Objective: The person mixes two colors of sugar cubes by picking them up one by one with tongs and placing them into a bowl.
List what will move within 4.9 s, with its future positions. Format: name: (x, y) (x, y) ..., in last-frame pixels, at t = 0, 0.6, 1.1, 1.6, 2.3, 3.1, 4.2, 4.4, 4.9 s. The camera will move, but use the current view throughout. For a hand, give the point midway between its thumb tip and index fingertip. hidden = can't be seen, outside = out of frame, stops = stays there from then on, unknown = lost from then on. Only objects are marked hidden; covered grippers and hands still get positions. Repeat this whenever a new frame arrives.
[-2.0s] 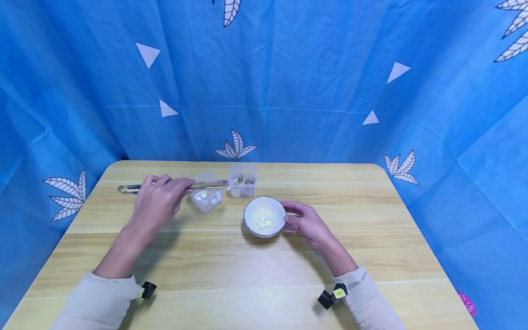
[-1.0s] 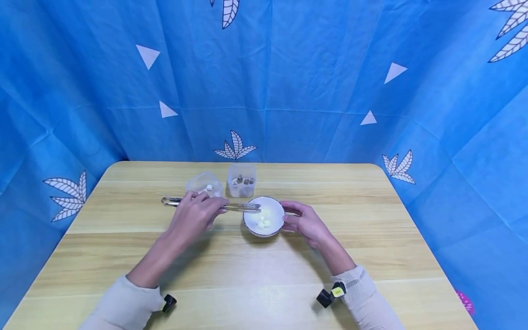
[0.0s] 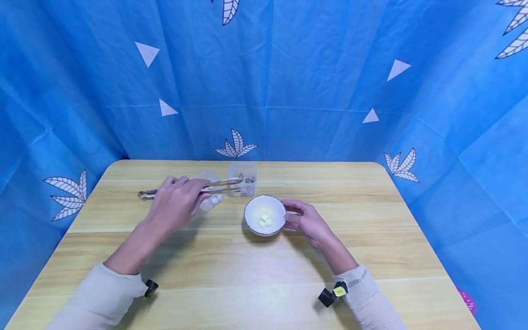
metal tongs: (191, 189) (162, 183) (170, 178) (176, 180) (176, 183) (169, 188) (167, 191) (169, 194) (186, 197)
white sugar cube: hidden hidden hidden hidden hidden hidden (214, 178) (216, 179) (235, 183)
left hand: (205, 188) (176, 181) (178, 184) (182, 183) (181, 183) (176, 188) (179, 187) (180, 190) (198, 194)

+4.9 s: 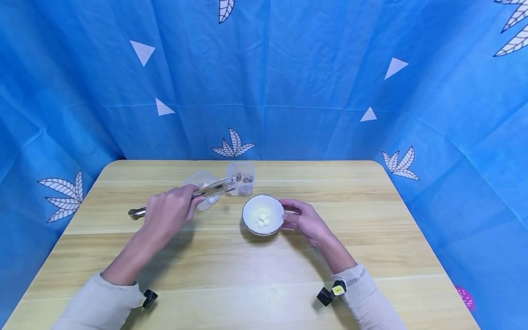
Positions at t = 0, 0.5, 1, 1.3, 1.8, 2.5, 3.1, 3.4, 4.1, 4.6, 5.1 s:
metal tongs: (183, 198) (204, 206) (213, 211) (215, 210) (197, 198) (169, 183) (167, 171) (168, 169) (179, 171) (187, 172) (187, 173)
white sugar cube: (233, 183) (252, 197) (260, 208) hidden hidden hidden hidden hidden hidden hidden hidden
left hand: (196, 195) (217, 204) (225, 212) (227, 209) (213, 198) (183, 183) (175, 173) (176, 169) (184, 171) (186, 176) (186, 176)

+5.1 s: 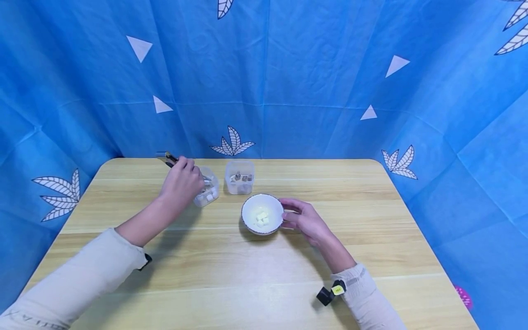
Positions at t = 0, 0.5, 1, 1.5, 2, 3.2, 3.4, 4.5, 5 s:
metal tongs: (186, 171) (187, 171) (184, 173) (176, 185) (181, 187) (182, 179) (181, 179) (166, 187) (159, 189)
left hand: (185, 175) (186, 176) (184, 177) (182, 185) (188, 189) (190, 181) (188, 182) (169, 186) (166, 188)

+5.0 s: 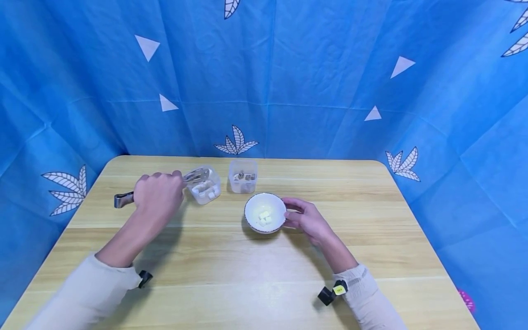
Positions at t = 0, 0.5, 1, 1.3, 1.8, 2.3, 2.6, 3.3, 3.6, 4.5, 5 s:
metal tongs: (164, 187) (168, 189) (185, 198) (197, 205) (210, 214) (205, 207) (191, 191) (161, 170) (161, 164) (174, 168) (179, 168)
white sugar cube: (209, 171) (219, 168) (236, 177) (248, 187) (259, 202) hidden hidden hidden hidden hidden hidden
left hand: (170, 186) (178, 183) (195, 192) (209, 200) (222, 211) (218, 201) (205, 187) (176, 169) (172, 167) (175, 175) (181, 178)

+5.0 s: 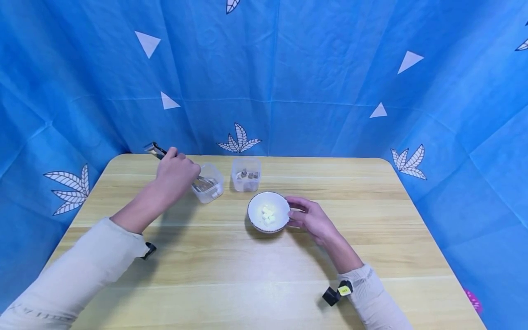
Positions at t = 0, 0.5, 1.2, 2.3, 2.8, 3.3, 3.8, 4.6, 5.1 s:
metal tongs: (182, 168) (182, 168) (179, 168) (160, 170) (166, 175) (187, 184) (204, 192) (215, 199) (205, 190)
white sugar cube: hidden hidden hidden hidden (220, 171) (238, 180) (253, 193) (263, 210) hidden
left hand: (183, 177) (185, 176) (181, 177) (174, 171) (179, 171) (198, 181) (216, 191) (227, 201) (218, 190)

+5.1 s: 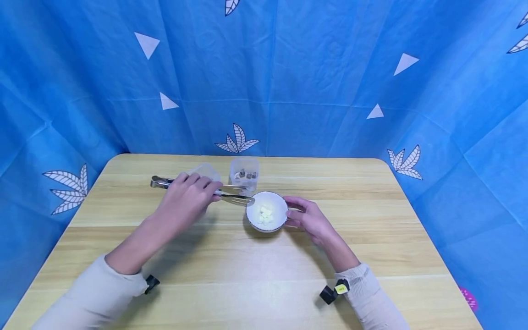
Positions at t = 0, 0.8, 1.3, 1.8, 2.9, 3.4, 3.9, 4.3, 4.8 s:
metal tongs: (204, 190) (165, 172) (165, 167) (169, 167) (183, 168) (183, 169) (178, 169) (171, 172) (155, 177)
left hand: (217, 190) (178, 176) (171, 175) (174, 172) (187, 174) (186, 174) (180, 172) (176, 171) (161, 174)

